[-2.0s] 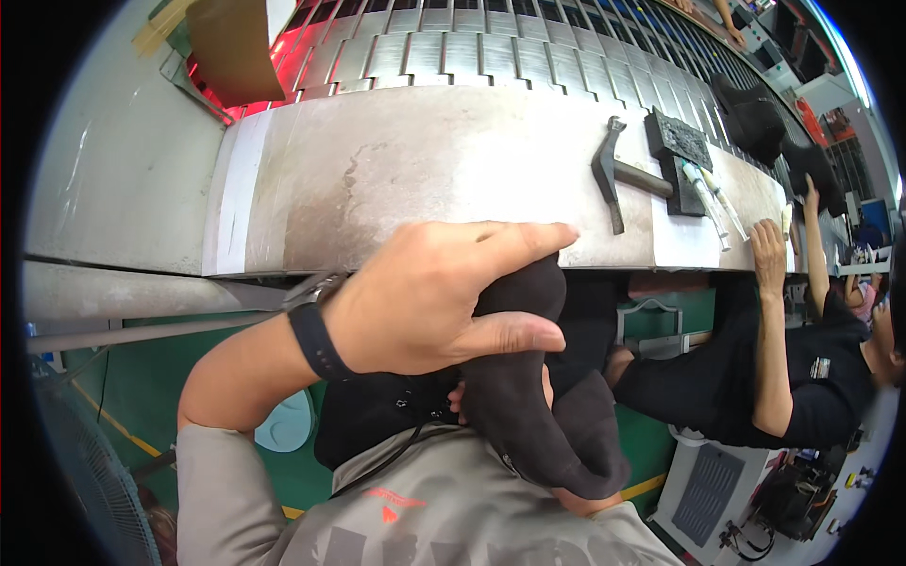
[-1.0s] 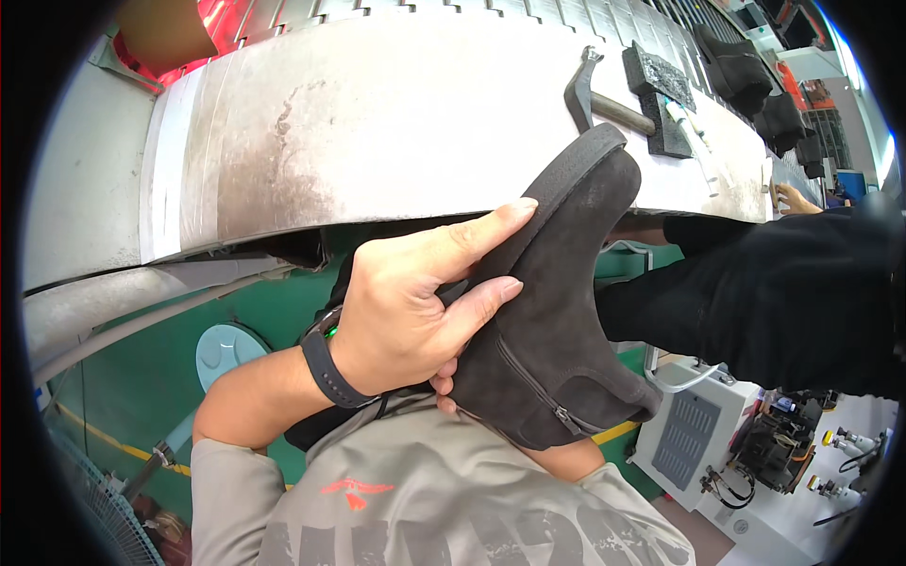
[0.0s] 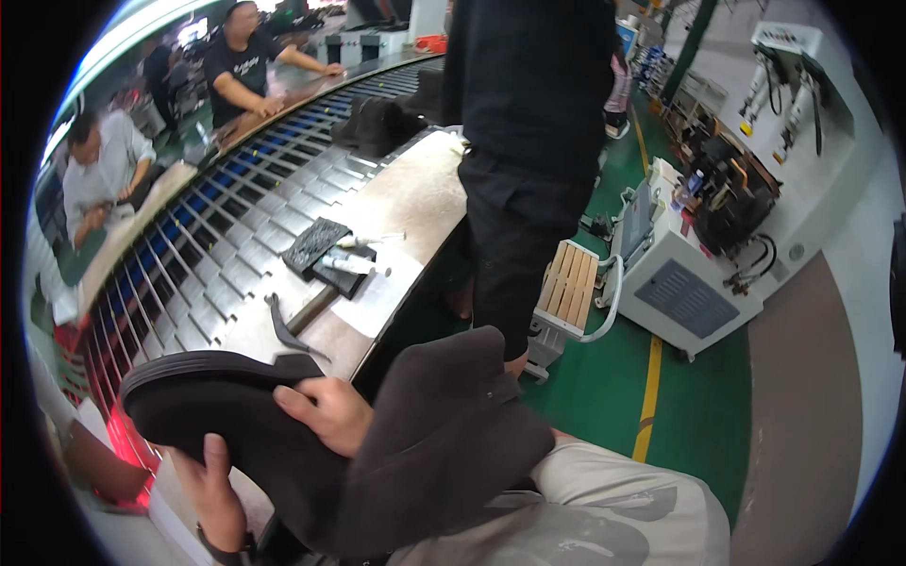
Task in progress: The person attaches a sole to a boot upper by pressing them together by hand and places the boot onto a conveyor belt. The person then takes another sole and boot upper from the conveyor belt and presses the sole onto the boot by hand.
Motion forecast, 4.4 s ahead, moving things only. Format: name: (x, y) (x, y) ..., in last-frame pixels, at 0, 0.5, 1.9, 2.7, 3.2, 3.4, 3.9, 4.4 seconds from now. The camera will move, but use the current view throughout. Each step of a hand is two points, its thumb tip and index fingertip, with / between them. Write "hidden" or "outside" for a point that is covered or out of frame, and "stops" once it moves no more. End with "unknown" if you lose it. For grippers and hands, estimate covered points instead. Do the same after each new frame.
black suede boot with sole: (333, 453) (230, 437) (214, 419) (228, 422) (228, 393) (226, 392) (236, 405) (241, 418)
left hand: (202, 430)/(161, 397) (218, 403)/(158, 363) (241, 396)/(163, 364) (240, 387)/(173, 355) (265, 370)/(175, 338) (264, 365)/(173, 340) (249, 364)/(177, 335) (236, 366)/(174, 332)
right hand: (280, 388)/(296, 409) (261, 443)/(256, 402) (154, 357)/(167, 338) (172, 352)/(167, 320) (173, 319)/(165, 301) (174, 325)/(175, 303) (211, 354)/(184, 305) (212, 357)/(195, 324)

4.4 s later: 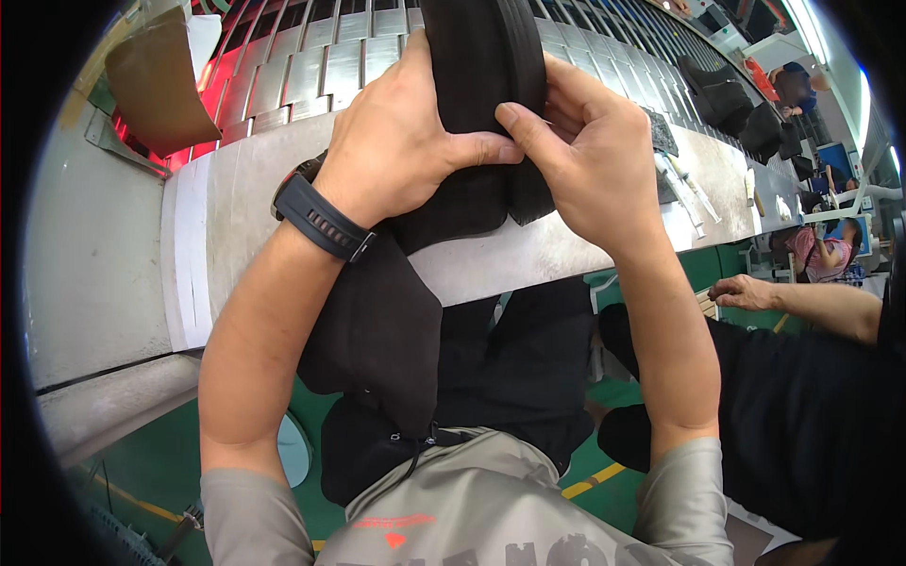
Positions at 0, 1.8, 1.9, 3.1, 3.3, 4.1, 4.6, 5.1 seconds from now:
black suede boot with sole: (439, 198) (440, 177) (439, 176) (385, 239) (392, 257) (409, 166) (414, 200) (395, 167)
left hand: (499, 142)/(449, 29) (504, 186)/(419, 36) (503, 187)/(419, 37) (385, 191)/(394, 116) (302, 169)/(345, 155) (496, 101)/(440, 26) (492, 148)/(477, 28) (487, 129)/(409, 34)
right hand: (505, 107)/(513, 53) outside/(535, 25) outside/(534, 25) (434, 169)/(508, 23) (515, 349)/(589, 183) (537, 147)/(480, 176) (669, 37)/(618, 6) (638, 43)/(587, 8)

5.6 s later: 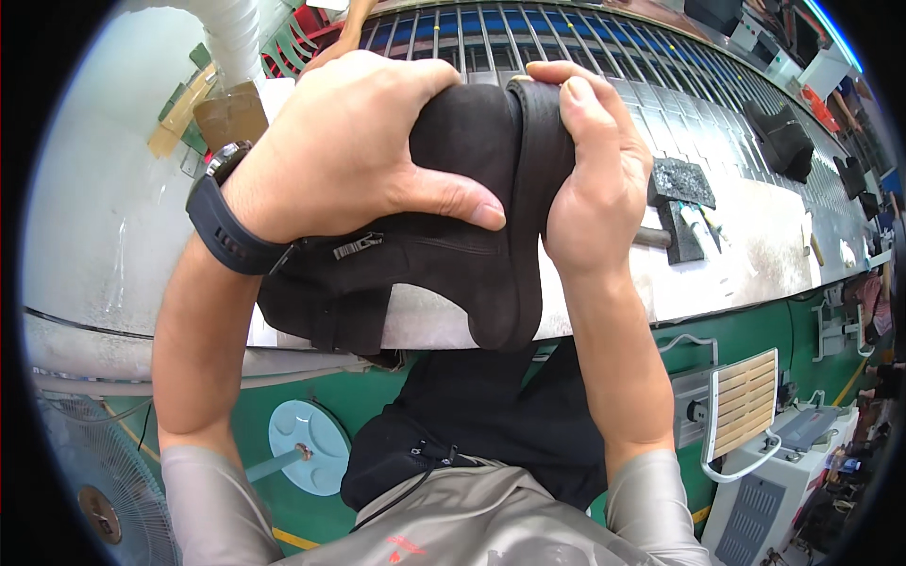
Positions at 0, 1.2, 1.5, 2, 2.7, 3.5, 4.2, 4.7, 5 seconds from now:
black suede boot with sole: (432, 233) (449, 385) (421, 393) (414, 354) (437, 275) (445, 277) (441, 266) (443, 251) (457, 245)
left hand: (463, 205)/(444, 93) (451, 450)/(446, 333) (449, 442)/(426, 373) (425, 385)/(440, 324) (472, 378)/(423, 293) (457, 377)/(430, 310) (467, 363)/(440, 311) (509, 296)/(483, 228) (505, 286)/(494, 236)
right hand: (571, 77)/(535, 70) (570, 476)/(560, 307) (561, 483)/(520, 440) (505, 465)/(517, 441) (495, 337)/(461, 302) (513, 330)/(507, 257) (492, 295)/(495, 206) (501, 202)/(518, 198) (489, 226)/(516, 214)

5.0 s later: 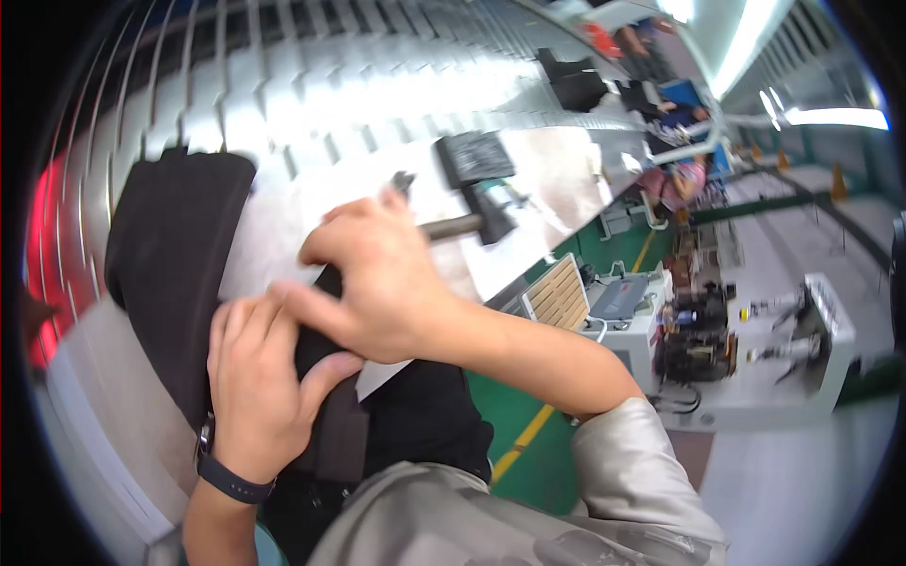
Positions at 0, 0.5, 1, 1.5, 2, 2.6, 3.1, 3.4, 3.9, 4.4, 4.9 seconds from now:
black suede boot with sole: (269, 333) (280, 338) (269, 340) (237, 336) (269, 312) (298, 331) (299, 330) (292, 310) (277, 319) (270, 346) (439, 391)
left hand: (347, 359)/(306, 301) (335, 387)/(289, 292) (311, 387)/(268, 301) (227, 414)/(182, 369) (247, 190)/(263, 154) (263, 189)/(244, 209) (266, 197)/(255, 190) (248, 192)/(271, 149) (254, 189)/(233, 212) (261, 332)/(219, 239) (409, 455)/(419, 344)
right hand: (295, 291)/(318, 258) (295, 293)/(316, 270) (285, 311)/(315, 273) (259, 237)/(300, 242) (419, 227)/(394, 213) (259, 164)/(279, 186) (362, 369)/(356, 315) (351, 413)/(376, 311) (343, 446)/(384, 358) (329, 444)/(367, 373) (457, 434)/(556, 231)

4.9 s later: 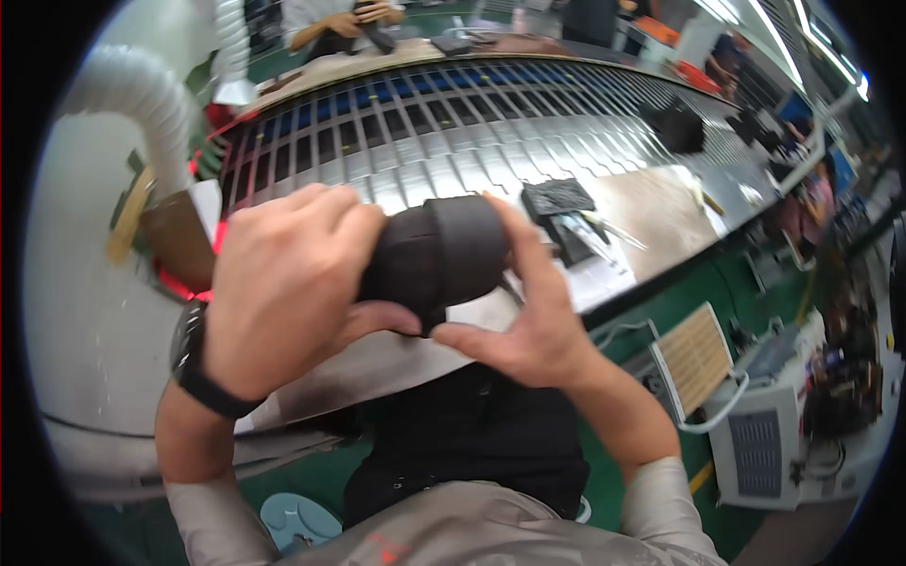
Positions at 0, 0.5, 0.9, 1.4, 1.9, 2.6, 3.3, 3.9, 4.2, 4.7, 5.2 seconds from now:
black suede boot with sole: (403, 269) (419, 296) (451, 336) (449, 371) (491, 421) (482, 415) (479, 411) (488, 405) (486, 402) (650, 398) (505, 81)
left hand: (394, 324)/(371, 217) (418, 366)/(377, 249) (458, 397)/(405, 250) (348, 316)/(413, 289) (457, 434)/(435, 379) (434, 369)/(441, 324) (447, 357)/(444, 330) (407, 306)/(427, 310) (421, 306)/(433, 309) (461, 308)/(488, 309) (495, 347)/(492, 337)
right hand: (437, 331)/(485, 192) (453, 354)/(459, 243) (488, 407)/(506, 295) (479, 470)/(534, 406) (452, 437)/(465, 394) (457, 449)/(467, 408) (454, 451)/(468, 400) (461, 475)/(483, 405) (470, 473)/(479, 412) (744, 403)/(757, 344) (496, 3)/(495, 24)

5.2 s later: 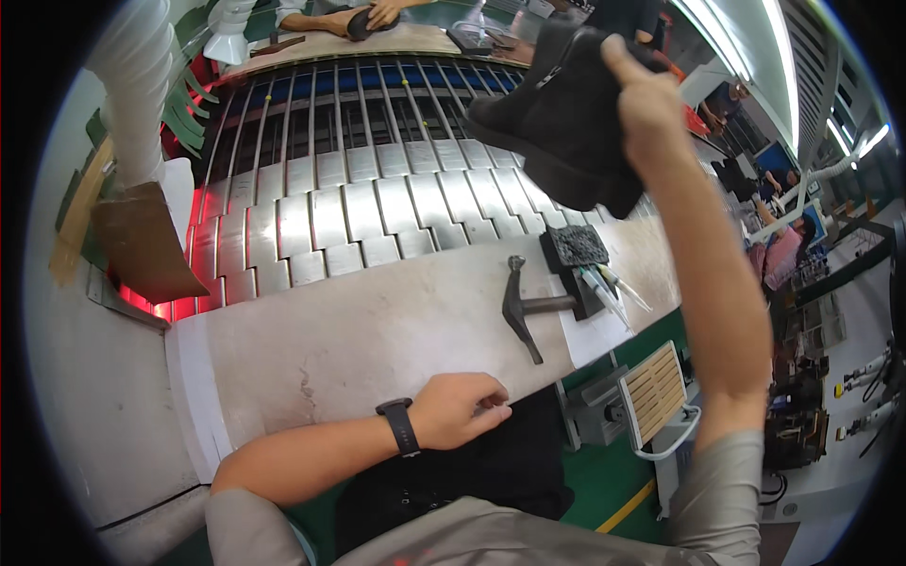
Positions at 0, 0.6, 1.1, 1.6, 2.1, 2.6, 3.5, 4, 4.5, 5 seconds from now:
black suede boot with sole: (573, 120) (504, 158) stops
left hand: (506, 407)/(501, 395) (497, 412)/(495, 399) (487, 408)/(488, 401) (483, 411)/(483, 403) (482, 420)/(480, 411) (477, 422)/(476, 412) (478, 429)/(473, 418) stops
right hand: (605, 34)/(586, 54) (430, 245)/(453, 220) (418, 272)/(435, 244) (415, 275)/(432, 245) (404, 262)/(421, 251) (400, 261)/(420, 249) (396, 262)/(418, 250) (395, 263)/(416, 252) stops

